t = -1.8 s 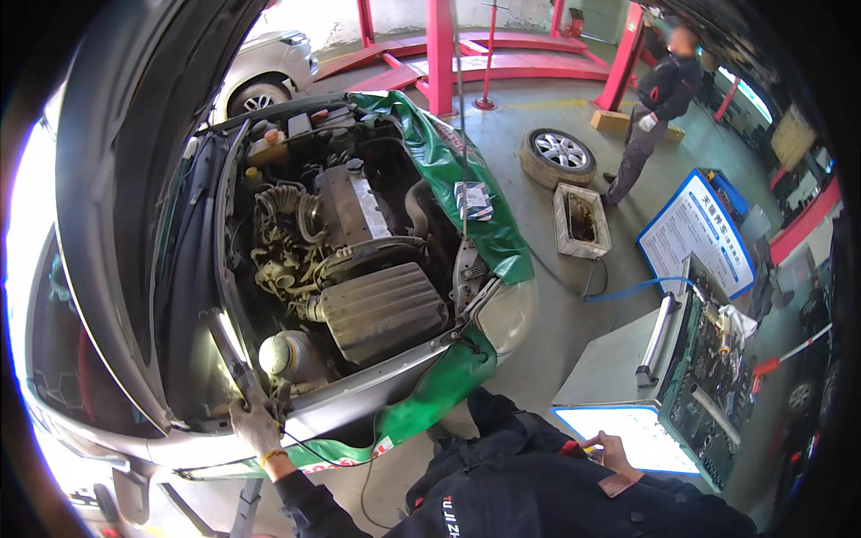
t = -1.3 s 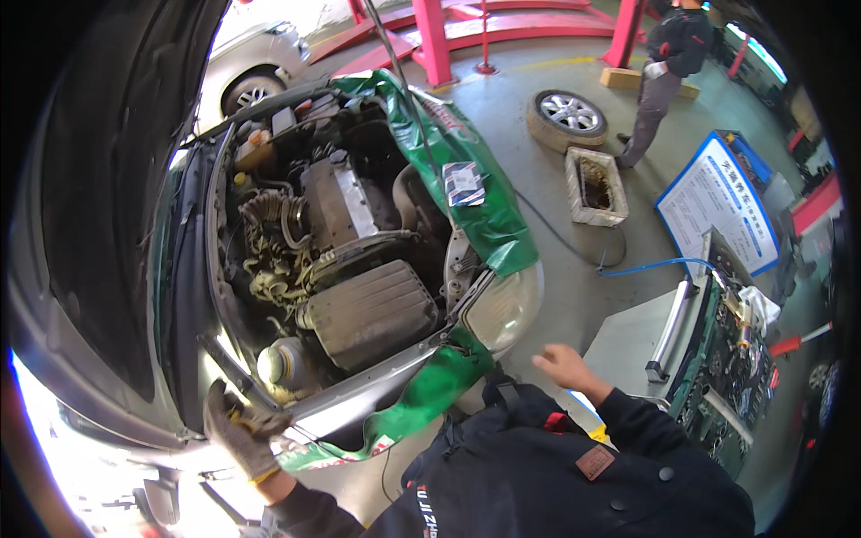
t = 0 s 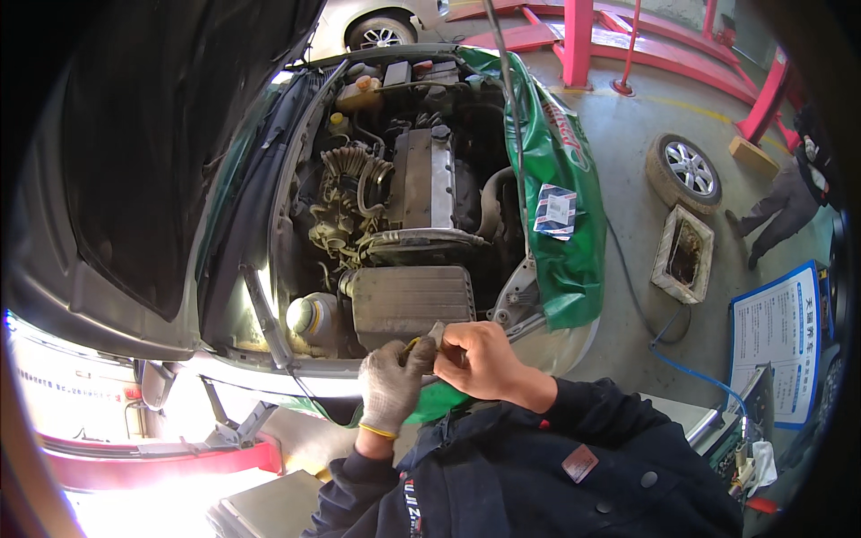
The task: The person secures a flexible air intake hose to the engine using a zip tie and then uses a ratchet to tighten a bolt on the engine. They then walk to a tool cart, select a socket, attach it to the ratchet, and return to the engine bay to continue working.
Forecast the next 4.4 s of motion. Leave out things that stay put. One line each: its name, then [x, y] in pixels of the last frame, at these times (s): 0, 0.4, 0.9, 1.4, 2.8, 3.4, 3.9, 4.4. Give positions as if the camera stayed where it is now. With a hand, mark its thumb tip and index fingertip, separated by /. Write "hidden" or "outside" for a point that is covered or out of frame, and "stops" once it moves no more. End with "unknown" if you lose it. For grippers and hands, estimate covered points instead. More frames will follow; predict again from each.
left hand: [432, 342]/[420, 364] [427, 334]/[433, 332] [444, 337]/[441, 349] [476, 359]/[467, 357] unknown
right hand: [437, 360]/[453, 359] [446, 353]/[453, 338] [423, 280]/[419, 277] [411, 286]/[390, 273] [601, 478]/[581, 373] [564, 279]/[551, 275] [427, 282]/[434, 266] [423, 287]/[432, 267]

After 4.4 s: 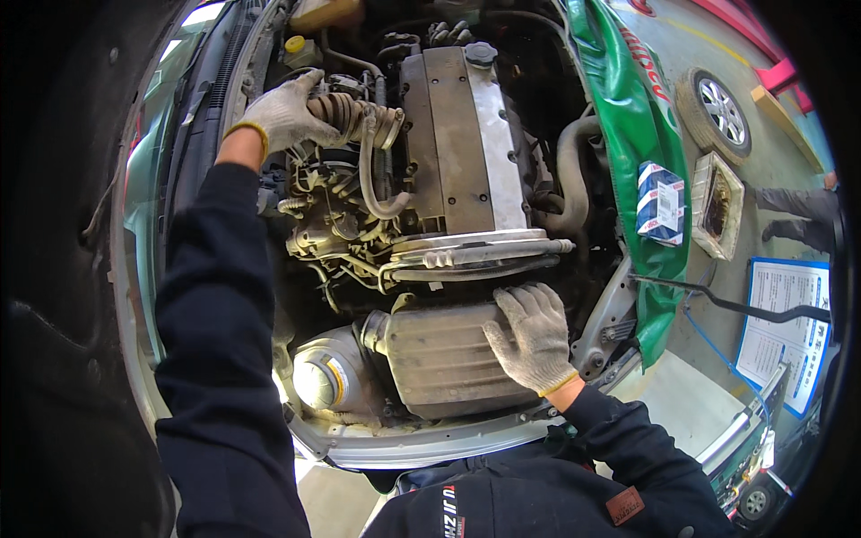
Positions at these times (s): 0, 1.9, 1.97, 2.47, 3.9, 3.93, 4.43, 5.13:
ribbed black air intake hose: [347, 117] [328, 309] [327, 310] [334, 318] [341, 326] [340, 328] [343, 324] [337, 307]
left hand: [330, 139]/[313, 72] [327, 317]/[298, 318] [327, 326]/[293, 323] [322, 293]/[329, 288] [353, 284]/[351, 287] [353, 283]/[351, 286] [352, 282]/[349, 283] [313, 289]/[314, 285]
right hand: [490, 326]/[502, 295] [496, 325]/[503, 295] [496, 326]/[503, 294] [497, 328]/[505, 296] [498, 335]/[504, 299] [498, 335]/[504, 299] [500, 336]/[505, 300] [467, 334]/[465, 302]

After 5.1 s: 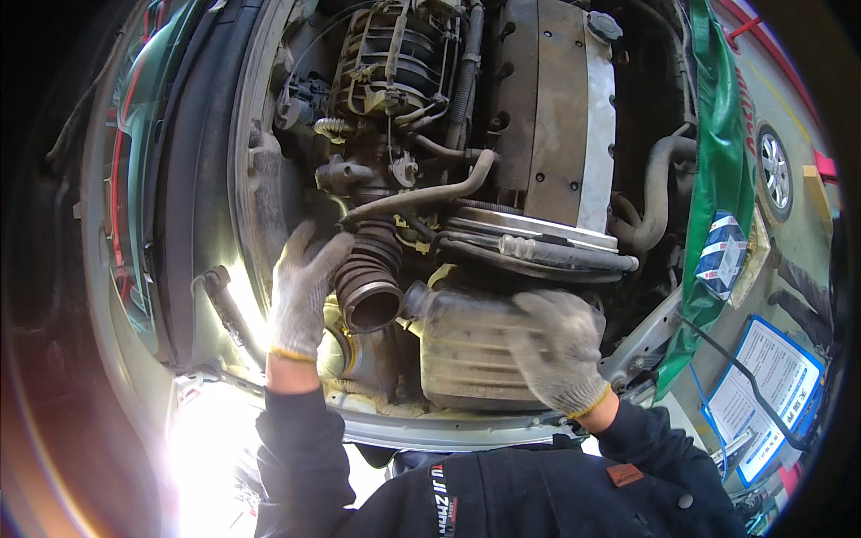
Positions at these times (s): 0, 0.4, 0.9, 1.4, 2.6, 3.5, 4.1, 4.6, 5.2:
ribbed black air intake hose: [369, 266] [371, 267] [373, 262] [380, 269] [388, 274] [395, 278] [398, 282] [403, 286] [388, 275]
left hand: [342, 238]/[340, 228] [345, 272]/[355, 261] [365, 268]/[337, 252] [380, 252]/[352, 236] [389, 243]/[350, 232] [394, 221]/[366, 238] [387, 230]/[353, 250] [390, 226]/[355, 252] [333, 246]/[330, 243]
right hand: [517, 334]/[529, 301] [404, 328]/[427, 293] [410, 332]/[429, 292] [409, 334]/[429, 292] [413, 334]/[424, 263] [428, 351]/[467, 286] [427, 346]/[465, 290] [426, 346]/[467, 290] [444, 332]/[471, 284]

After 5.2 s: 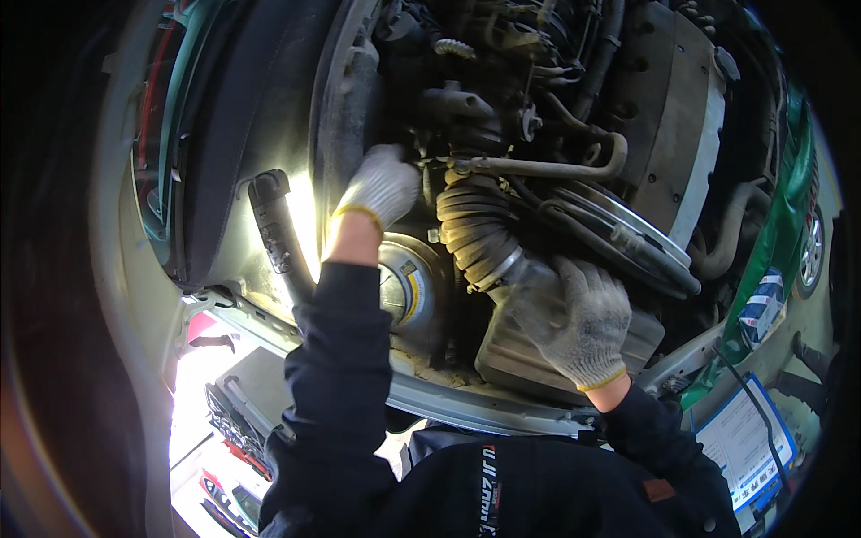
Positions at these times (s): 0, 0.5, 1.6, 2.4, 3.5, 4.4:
left hand: [399, 182]/[395, 179] [435, 147]/[432, 133] [412, 162]/[406, 157] [408, 225]/[410, 214] [419, 244]/[418, 230] [416, 228]/[416, 233]

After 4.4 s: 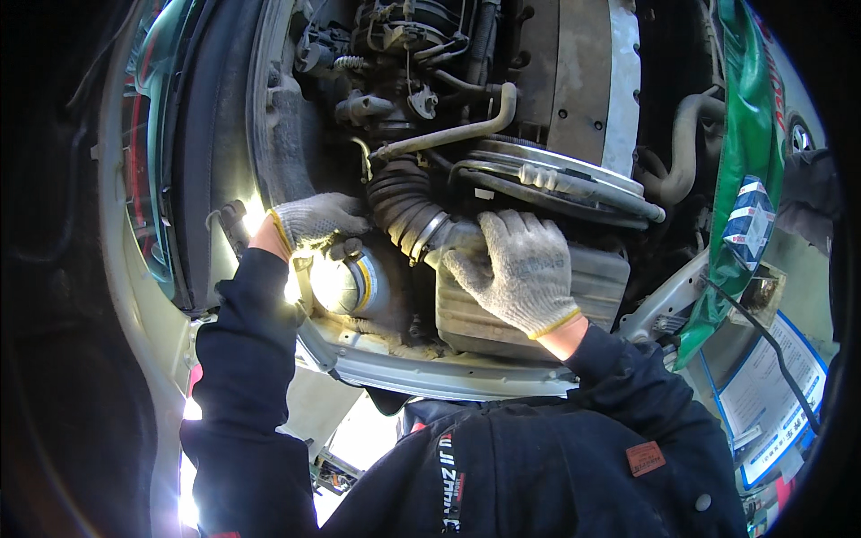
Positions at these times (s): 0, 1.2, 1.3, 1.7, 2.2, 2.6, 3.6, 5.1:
red socket case: hidden hidden hidden hidden hidden [286, 481] [286, 481] [310, 482]
left hand: [369, 223]/[372, 228] [434, 276]/[433, 260] [446, 271]/[439, 243] [443, 306]/[427, 262] [466, 430]/[467, 415] [383, 455]/[385, 449] [308, 456]/[309, 454] [338, 491]/[337, 488]
right hand: [454, 258]/[488, 225] [557, 440]/[555, 440] [547, 452]/[543, 448] [555, 458]/[557, 451] [543, 464]/[544, 460] [490, 446]/[511, 439] [389, 447]/[404, 443] [387, 459]/[400, 452]

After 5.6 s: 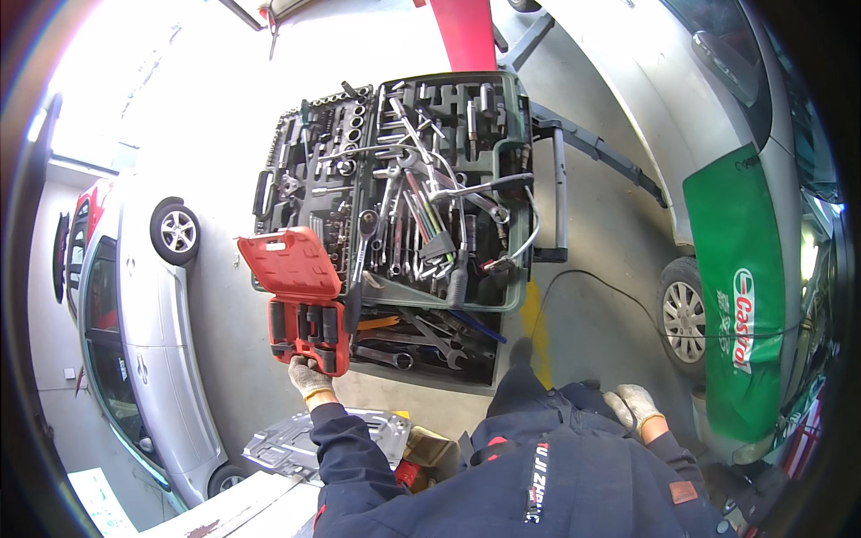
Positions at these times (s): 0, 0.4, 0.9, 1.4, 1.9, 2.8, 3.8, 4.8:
red socket case: [301, 300] [296, 274] [297, 212] [316, 202] [316, 202] hidden hidden hidden
black-handled socket driver: hidden hidden hidden [299, 336] [501, 382] [772, 382] [812, 316] [813, 324]
left hand: [302, 352]/[299, 347] [291, 335]/[289, 339] [280, 272]/[277, 268] [287, 330]/[294, 326] [463, 328]/[446, 325] [782, 381]/[782, 368] [819, 309]/[818, 298] [816, 323]/[817, 310]
right hand: [607, 397]/[615, 401] [609, 394]/[618, 401] [609, 398]/[617, 405] [603, 397]/[613, 404] [614, 409]/[616, 415] [764, 390]/[766, 378] [791, 309]/[800, 309] [790, 314]/[799, 309]

